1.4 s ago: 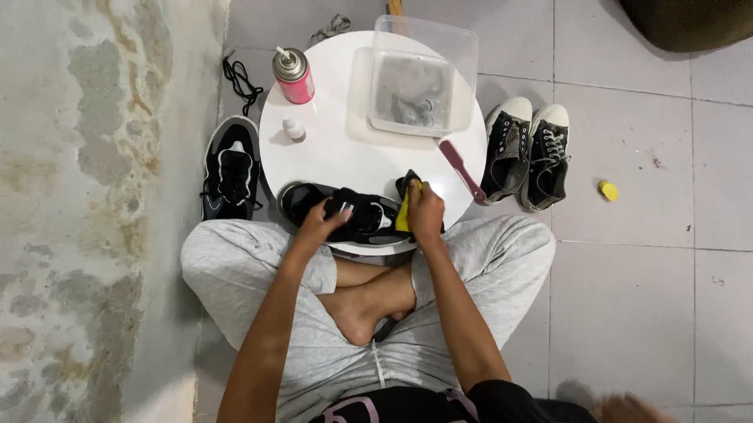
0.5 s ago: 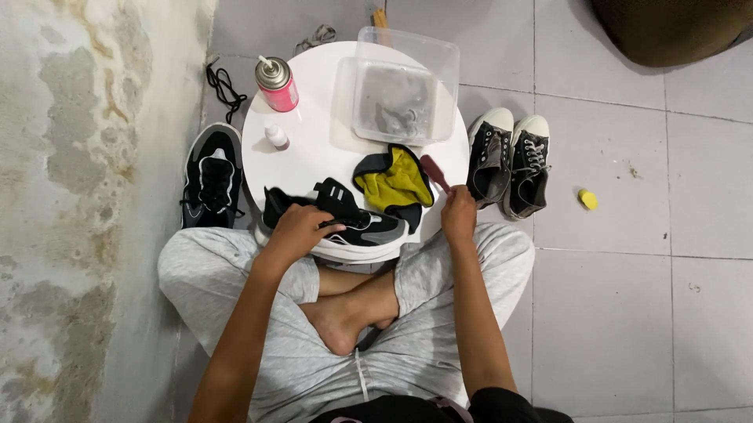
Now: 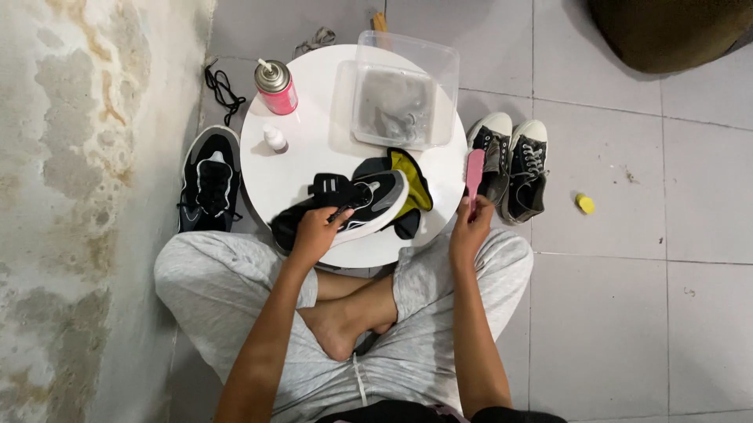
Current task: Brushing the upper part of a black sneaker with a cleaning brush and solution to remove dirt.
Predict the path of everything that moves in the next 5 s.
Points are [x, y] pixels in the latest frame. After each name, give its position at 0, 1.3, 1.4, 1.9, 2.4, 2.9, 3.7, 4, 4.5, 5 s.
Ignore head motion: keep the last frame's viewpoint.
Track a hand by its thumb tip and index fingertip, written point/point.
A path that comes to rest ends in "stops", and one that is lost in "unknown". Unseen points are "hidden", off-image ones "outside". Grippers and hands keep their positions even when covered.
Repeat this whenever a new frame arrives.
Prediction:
pink cleaning brush: [474, 180] [418, 101] [428, 102] [438, 149] [447, 154] [449, 163] [397, 209] [399, 209] [406, 207] [405, 201]
left hand: [349, 211]/[343, 220] [362, 218]/[355, 221] [361, 216]/[354, 229] [372, 230]/[367, 206] [414, 262]/[426, 245] [388, 225]/[389, 194] [373, 197]/[374, 186] [368, 193]/[369, 191] [362, 190]/[364, 192] [361, 191]/[363, 191]
right hand: [469, 201]/[475, 200] [426, 116]/[425, 104] [434, 123]/[434, 108] [443, 173]/[446, 155] [449, 178]/[456, 159] [453, 188]/[460, 170] [395, 233]/[396, 206] [402, 228]/[399, 208] [405, 220]/[403, 207] [406, 215]/[410, 219]

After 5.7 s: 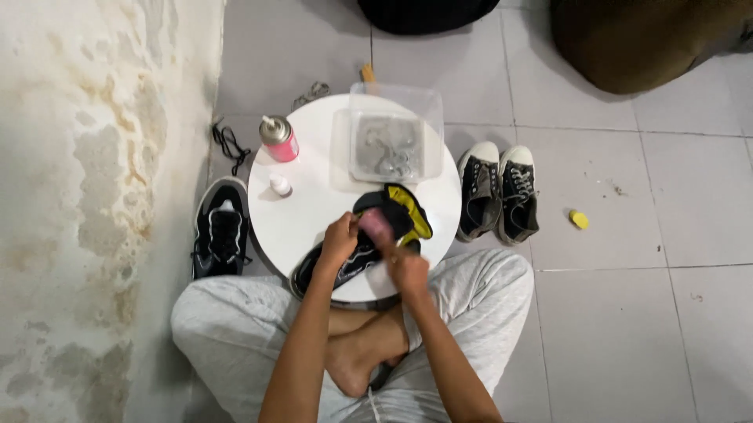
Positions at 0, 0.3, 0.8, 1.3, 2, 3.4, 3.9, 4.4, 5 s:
pink cleaning brush: [380, 233] [372, 234] [399, 220] [406, 213] [392, 224] [402, 216] [405, 219] [406, 221] [391, 222]
left hand: [355, 223]/[357, 223] [353, 225]/[355, 223] [360, 228]/[361, 223] [356, 230]/[358, 217] [356, 231]/[352, 206] [358, 234]/[355, 208] [359, 237]/[363, 209] stops
right hand: [388, 253]/[390, 253] [375, 250]/[372, 241] [402, 233]/[405, 230] [411, 228]/[409, 220] [399, 239]/[405, 242] [407, 227]/[397, 211] [410, 235]/[420, 247] [412, 233]/[418, 239] [402, 241]/[399, 233]

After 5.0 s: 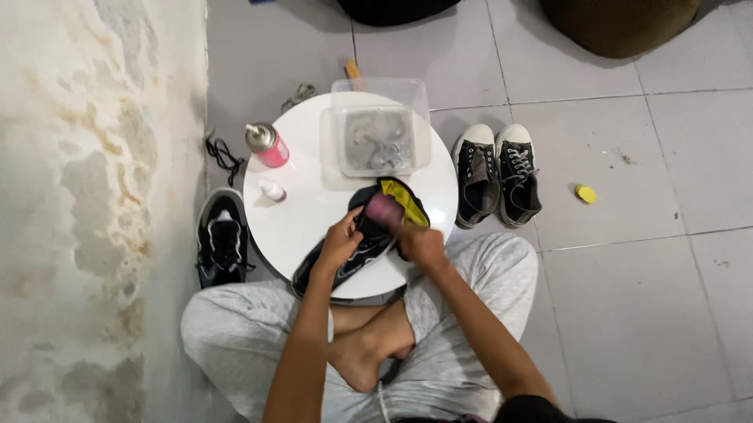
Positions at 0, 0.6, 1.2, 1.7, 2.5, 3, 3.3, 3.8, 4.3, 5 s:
black sneaker with white trim: [347, 249] [347, 249] [348, 251] [347, 246] [347, 248] [348, 246] [347, 247] [330, 247] [320, 248] [298, 251]
pink cleaning brush: [389, 215] [399, 213] [400, 206] [401, 204] [400, 207] [403, 202] [406, 207] [414, 214] [390, 229] [432, 187]
left hand: [356, 234]/[361, 209] [358, 236]/[361, 210] [358, 237]/[360, 209] [358, 235]/[360, 208] [352, 289]/[330, 261] [348, 285]/[341, 269] [333, 284]/[342, 271] [303, 276]/[316, 271] [292, 279]/[302, 274] [271, 260]/[270, 269]
right hand: [402, 233]/[398, 226] [397, 227]/[407, 229] [400, 225]/[412, 231] [406, 222]/[416, 228] [413, 223]/[411, 220] [411, 217]/[409, 207] [416, 221]/[411, 210] [418, 230]/[416, 211] [400, 244]/[395, 223] [440, 204]/[437, 186]

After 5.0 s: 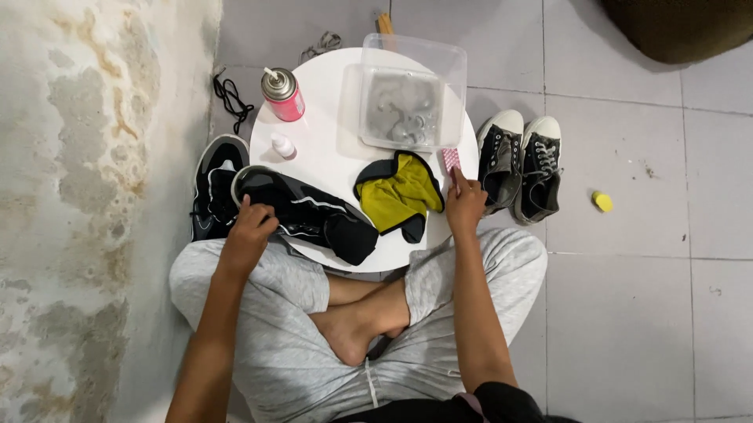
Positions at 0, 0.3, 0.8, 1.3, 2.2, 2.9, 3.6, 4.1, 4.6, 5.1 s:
black sneaker with white trim: [302, 213] [305, 216] [302, 213] [296, 207] [307, 214] [302, 214] [339, 224] [338, 231] [350, 239] [353, 215]
yellow and grey cloth: [399, 194] [398, 191] [420, 189] [369, 217] [420, 223] [426, 193] stops
pink cleaning brush: [454, 168] [454, 177] [454, 177] [454, 177] [454, 177] [454, 177] [454, 177] [462, 175] [491, 167] [403, 85]
left hand: [272, 217]/[271, 227] [271, 216]/[271, 223] [295, 234]/[303, 214] [297, 234]/[304, 214] [297, 231]/[304, 222] [295, 234]/[298, 231] [324, 232]/[321, 227] [338, 190]/[338, 195] [307, 213]/[310, 217] [320, 231]/[320, 229]
right hand: [456, 187]/[457, 168] [386, 230]/[384, 205] [442, 193]/[436, 197] [317, 247]/[319, 212] [437, 224]/[432, 210] [316, 211]/[305, 177] [368, 192]/[367, 205] [458, 184]/[471, 170] [485, 188]/[500, 167] [416, 105]/[408, 83]

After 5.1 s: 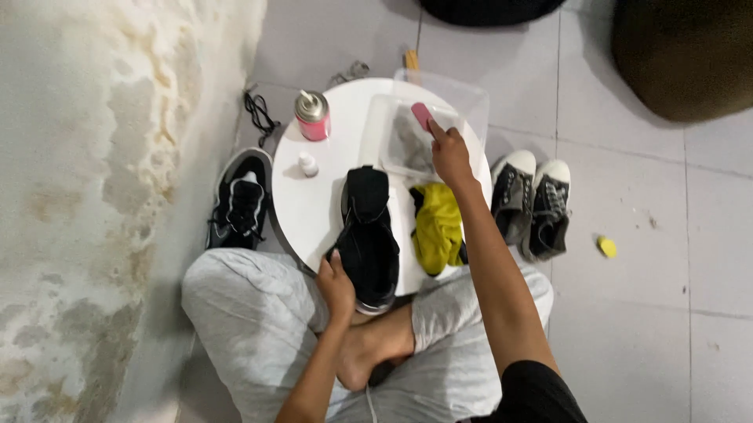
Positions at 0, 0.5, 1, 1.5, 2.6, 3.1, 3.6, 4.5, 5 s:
pink cleaning brush: [427, 122] [432, 167] [451, 169] [352, 252] [352, 270] [344, 261] [349, 261] [343, 253] [349, 266]
left hand: [334, 254]/[333, 252] [355, 257]/[349, 257] [342, 250]/[347, 249] [329, 255]/[339, 243] [325, 255]/[341, 244] [327, 257]/[340, 245] [330, 249]/[342, 243] [331, 251]/[347, 252] [336, 257]/[341, 250]
right hand: [437, 141]/[431, 120] [443, 189]/[431, 169] [463, 195]/[457, 171] [359, 275]/[351, 244] [365, 289]/[352, 268] [348, 283]/[339, 250] [344, 282]/[348, 252] [353, 297]/[351, 268] [354, 297]/[350, 266]

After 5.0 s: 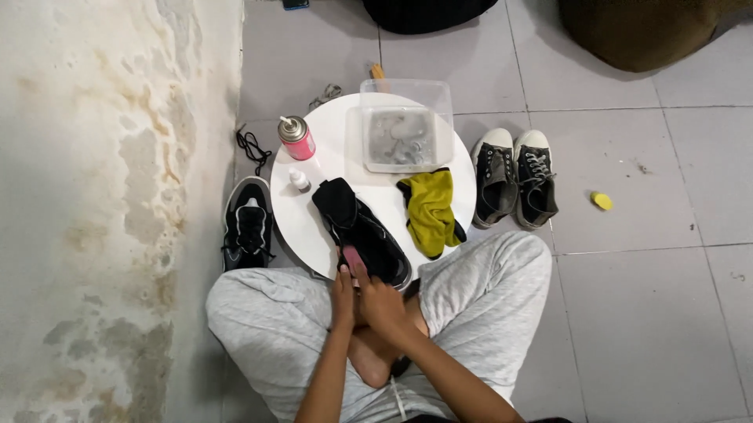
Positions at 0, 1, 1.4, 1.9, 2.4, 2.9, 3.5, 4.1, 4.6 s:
black sneaker with white trim: [361, 234] [359, 238] [359, 239] [363, 237] [360, 238] [357, 235] [358, 237] [359, 240] [346, 233]
yellow and grey cloth: [431, 211] [431, 211] [431, 211] [431, 211] [431, 211] [431, 211] [434, 198] [451, 220] [386, 266]
pink cleaning brush: [355, 266] [360, 268] [346, 254] [346, 260] [352, 265] [404, 213] [381, 214] stops
left hand: [339, 256]/[345, 251] [341, 259]/[353, 259] [342, 265]/[346, 261] [341, 270]/[349, 269] [339, 277]/[349, 278] [339, 258]/[336, 249] [343, 277]/[348, 251] [342, 265]/[340, 250] [338, 264]/[338, 268]
right hand: [365, 292]/[356, 264] [369, 296]/[360, 270] [347, 277]/[348, 252] [352, 286]/[343, 258] [359, 290]/[352, 277] [410, 224]/[411, 204] [418, 217]/[433, 199] [487, 212]/[469, 207] [373, 248]/[376, 242]

